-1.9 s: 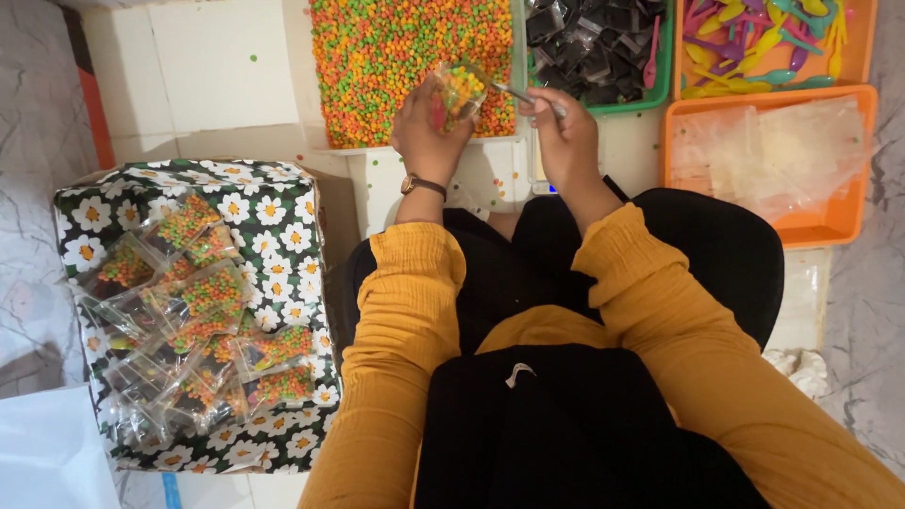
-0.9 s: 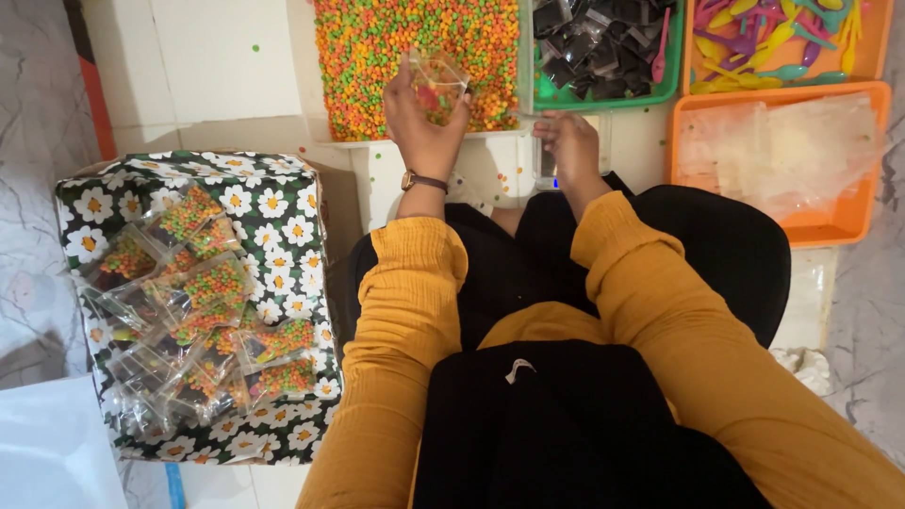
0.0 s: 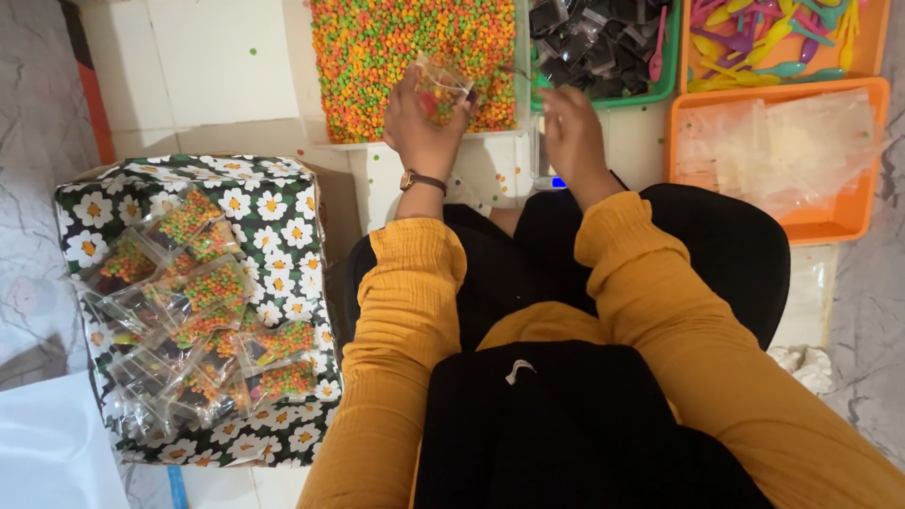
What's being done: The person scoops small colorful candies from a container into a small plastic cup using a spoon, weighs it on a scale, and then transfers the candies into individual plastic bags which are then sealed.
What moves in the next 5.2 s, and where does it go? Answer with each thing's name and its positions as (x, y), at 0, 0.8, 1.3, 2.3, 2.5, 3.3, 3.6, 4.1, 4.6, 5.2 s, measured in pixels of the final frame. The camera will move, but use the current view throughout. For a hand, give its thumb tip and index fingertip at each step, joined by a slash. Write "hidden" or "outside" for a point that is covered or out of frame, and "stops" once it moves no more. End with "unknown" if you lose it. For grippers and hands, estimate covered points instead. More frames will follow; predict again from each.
metal spoon: (509, 89) (480, 123) (535, 72) (515, 120) (512, 117) (501, 109) stops
clear zip bag with pink spoon: (440, 91) (432, 86) (448, 94) (455, 95) (489, 112) (598, 133) (577, 131) (578, 128) (578, 130) (532, 140)
left hand: (461, 103)/(414, 65) (460, 99)/(403, 63) (473, 109)/(425, 68) (477, 108)/(434, 67) (510, 137)/(487, 89) (505, 144)/(483, 92) (498, 145)/(479, 100) (493, 141)/(472, 98) (497, 144)/(477, 100) (556, 178)/(539, 105)
right hand: (551, 107)/(538, 88) (515, 120)/(502, 118) (581, 84)/(566, 75) (542, 113)/(549, 94) (525, 124)/(528, 97) (640, 125)/(643, 124) (623, 123)/(624, 112) (656, 104)/(662, 93) (625, 128)/(627, 131) (558, 154)/(566, 172)

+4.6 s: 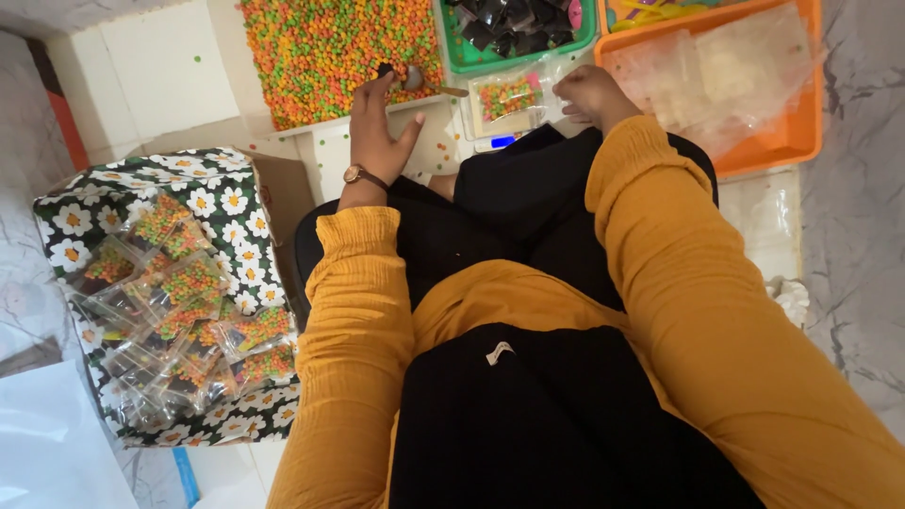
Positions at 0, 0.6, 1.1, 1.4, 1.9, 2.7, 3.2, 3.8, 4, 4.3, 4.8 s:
metal spoon: (436, 86) (436, 86) (423, 88) (429, 69) (423, 51) (432, 53) (445, 61) (436, 80) (454, 49) (424, 37) (456, 93)
clear zip bag with pink spoon: (516, 95) (455, 106) (301, 83) (308, 81) (324, 75) (393, 78) (333, 74) (341, 75) (377, 76) (379, 77) (386, 78)
left hand: (422, 113)/(396, 74) (481, 138)/(447, 68) (328, 90)/(266, 63) (342, 77)/(262, 60) (347, 69)/(277, 52) (418, 92)/(369, 53) (350, 68)/(300, 57) (363, 68)/(307, 51) (402, 79)/(348, 51) (403, 79)/(350, 48) (413, 86)/(368, 48)
right hand: (554, 84)/(559, 88) (470, 112)/(478, 127) (445, 128)/(422, 93) (441, 60)/(444, 60) (451, 40)/(439, 36) (478, 52)/(458, 50) (475, 69)/(462, 58) (473, 82)/(455, 77) (495, 60)/(475, 49) (466, 47)/(451, 37) (474, 78)/(496, 51)

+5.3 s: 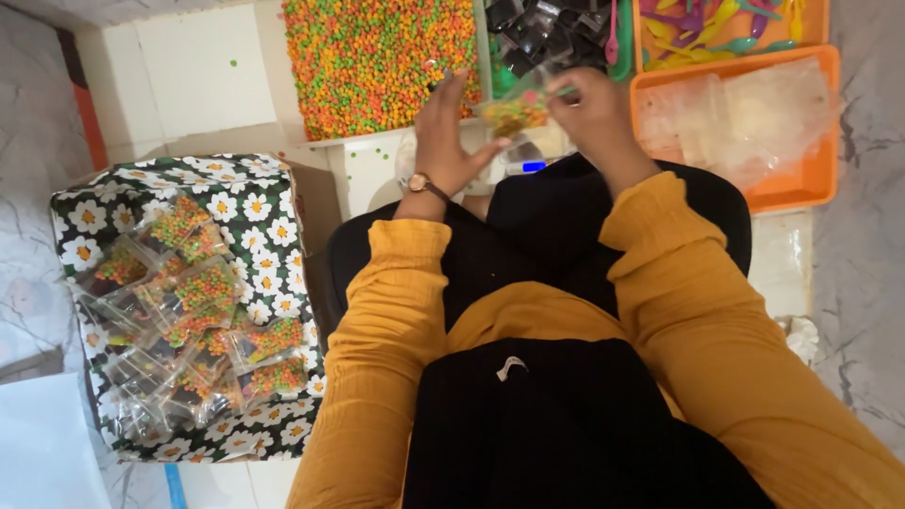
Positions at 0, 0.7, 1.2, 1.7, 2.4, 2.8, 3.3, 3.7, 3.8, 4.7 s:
metal spoon: (473, 108) (455, 98) stops
clear zip bag with pink spoon: (519, 110) (553, 123) (553, 123) (547, 112) (456, 114) (457, 118) (477, 137) (472, 142) (472, 142) (526, 205)
small dark sachet: hidden hidden hidden hidden hidden hidden hidden (578, 104) (577, 105) (568, 190)
left hand: (513, 138)/(470, 73) (453, 118)/(424, 77) (450, 116)/(400, 74) (507, 153)/(451, 78) (484, 130)/(451, 77) (482, 130)/(450, 77) (505, 157)/(475, 100) (499, 157)/(464, 108) (499, 158)/(464, 110) (557, 229)/(536, 151)
right hand: (549, 100)/(549, 90) (622, 93)/(627, 98) (607, 104)/(611, 109) (557, 122)/(560, 129) (572, 90)/(578, 81) (583, 68)/(589, 48) (595, 61)/(600, 56) (600, 111)/(580, 110) (592, 112)/(576, 108) (573, 168)/(580, 164)

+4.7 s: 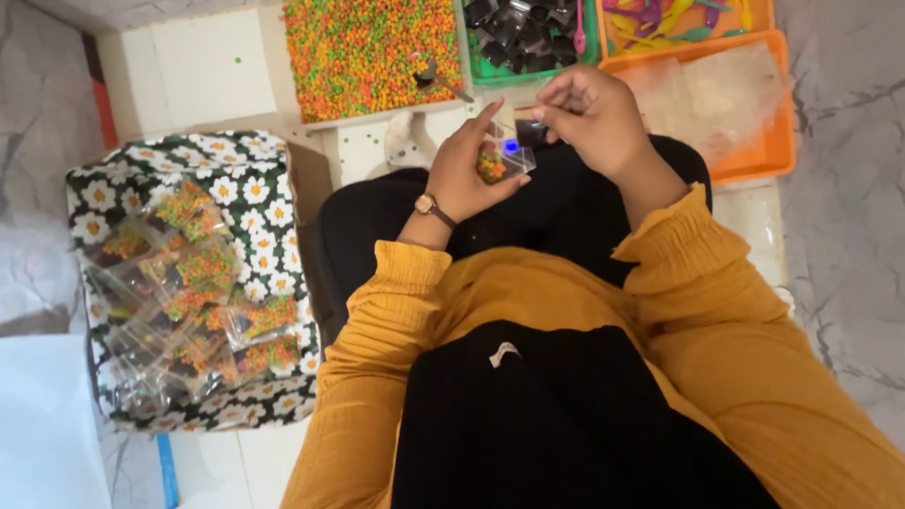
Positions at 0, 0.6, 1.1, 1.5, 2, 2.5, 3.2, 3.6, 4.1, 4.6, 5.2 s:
clear zip bag with pink spoon: (499, 160) (510, 221) (508, 231) (510, 216) (546, 263) (536, 269) (525, 269) (517, 266) (524, 261) (485, 242) (261, 230)
small dark sachet: (530, 130) (510, 218) (508, 243) (513, 224) (554, 254) (546, 258) (540, 255) (527, 248) (524, 243) (492, 224) (255, 223)
left hand: (526, 176)/(502, 99) (541, 242)/(515, 160) (546, 233)/(508, 170) (535, 217)/(503, 173) (537, 250)/(529, 219) (529, 246)/(528, 237) (512, 245)/(515, 231) (488, 246)/(488, 241) (480, 244)/(482, 238) (476, 250)/(463, 243) (256, 234)/(239, 242)
right hand: (534, 108)/(539, 103) (524, 203)/(528, 212) (528, 241)/(504, 220) (526, 243)/(504, 220) (556, 228)/(569, 191) (541, 232)/(549, 231) (562, 224)/(565, 234) (558, 220)/(560, 216) (533, 259)/(523, 197) (500, 273)/(491, 236) (582, 131)/(583, 119)

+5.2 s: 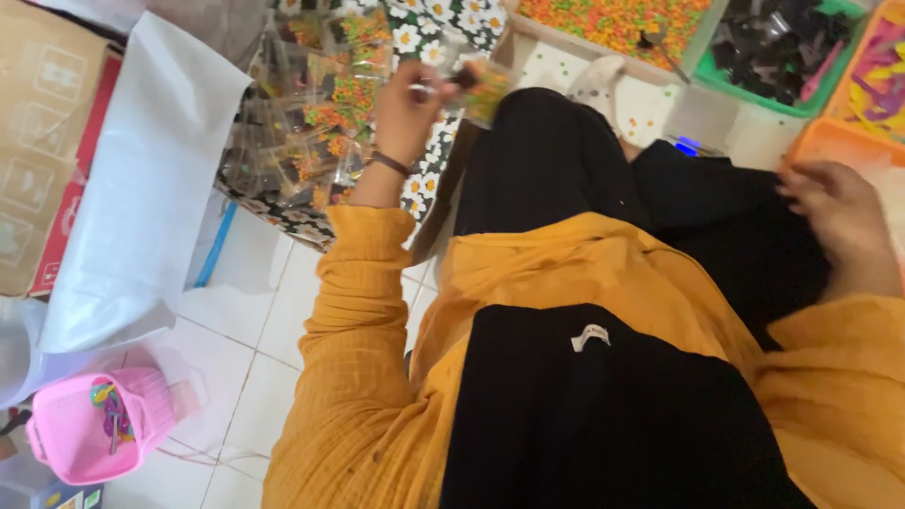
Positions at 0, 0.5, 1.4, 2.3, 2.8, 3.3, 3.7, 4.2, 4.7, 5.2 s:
clear zip bag with pink spoon: (468, 85) (372, 123) (362, 142) stops
small dark sachet: (461, 78) (363, 107) hidden hidden hidden hidden hidden hidden hidden hidden
clear zip bag: hidden hidden hidden hidden hidden (843, 259) (869, 192) (738, 158) (746, 167) (731, 166)
left hand: (454, 88)/(436, 86) (351, 114)/(341, 119) (415, 115)/(401, 88) (551, 65)/(552, 63) (553, 73)/(551, 75) (554, 85)/(550, 87) (710, 197)/(714, 100) (766, 204)/(806, 112) (750, 214)/(771, 88) (700, 166)/(698, 92)
right hand: (786, 176)/(792, 167) (855, 203)/(869, 176) outside (864, 250)/(859, 250) (856, 223)/(846, 228) (894, 267)/(890, 268) (892, 207)/(895, 209) (762, 188)/(746, 191) (751, 177)/(762, 173) (763, 174)/(773, 180)

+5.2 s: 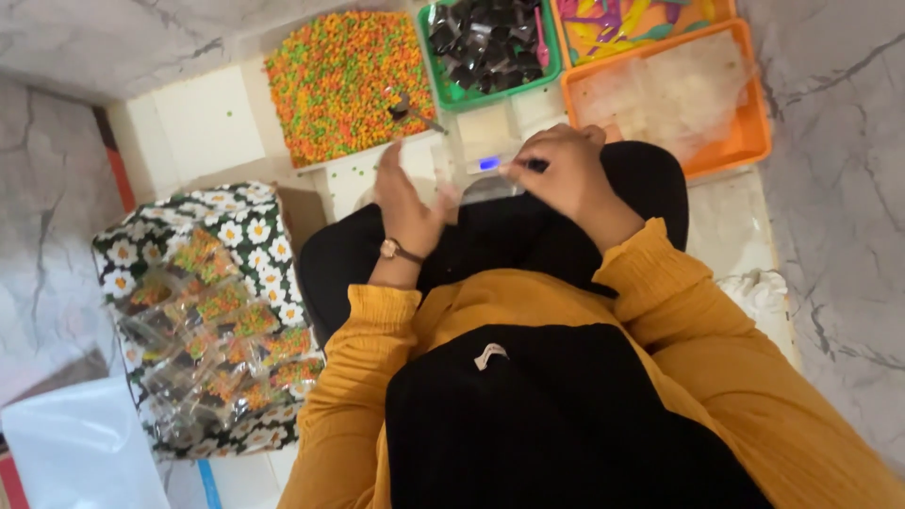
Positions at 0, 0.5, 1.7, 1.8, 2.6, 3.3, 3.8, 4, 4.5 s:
metal spoon: (419, 116) (419, 116) (419, 116) (419, 116) (419, 116) (410, 107) (394, 107) (408, 92) (398, 97)
clear zip bag: (478, 181) (444, 177) (436, 140) (440, 143) (358, 121) (320, 118) (324, 116) (351, 110) (371, 107)
small yellow plastic spoon: hidden hidden (555, 47) (529, 86) (362, 118) (318, 127) (321, 127) (346, 123) (366, 117)
left hand: (458, 196)/(413, 148) (469, 191)/(436, 133) (460, 154)/(429, 118) (463, 159)/(431, 119) (402, 130)/(327, 97) (348, 110)/(294, 107) (352, 110)/(300, 104) (373, 115)/(328, 100) (394, 119)/(350, 93)
right hand: (502, 173)/(514, 170) (536, 99)/(531, 85) (563, 74)/(558, 54) (535, 100)/(527, 86) (470, 139)/(467, 120) (418, 94)/(420, 87) (421, 112)/(414, 103) (438, 99)/(428, 90) (433, 107)/(415, 98)

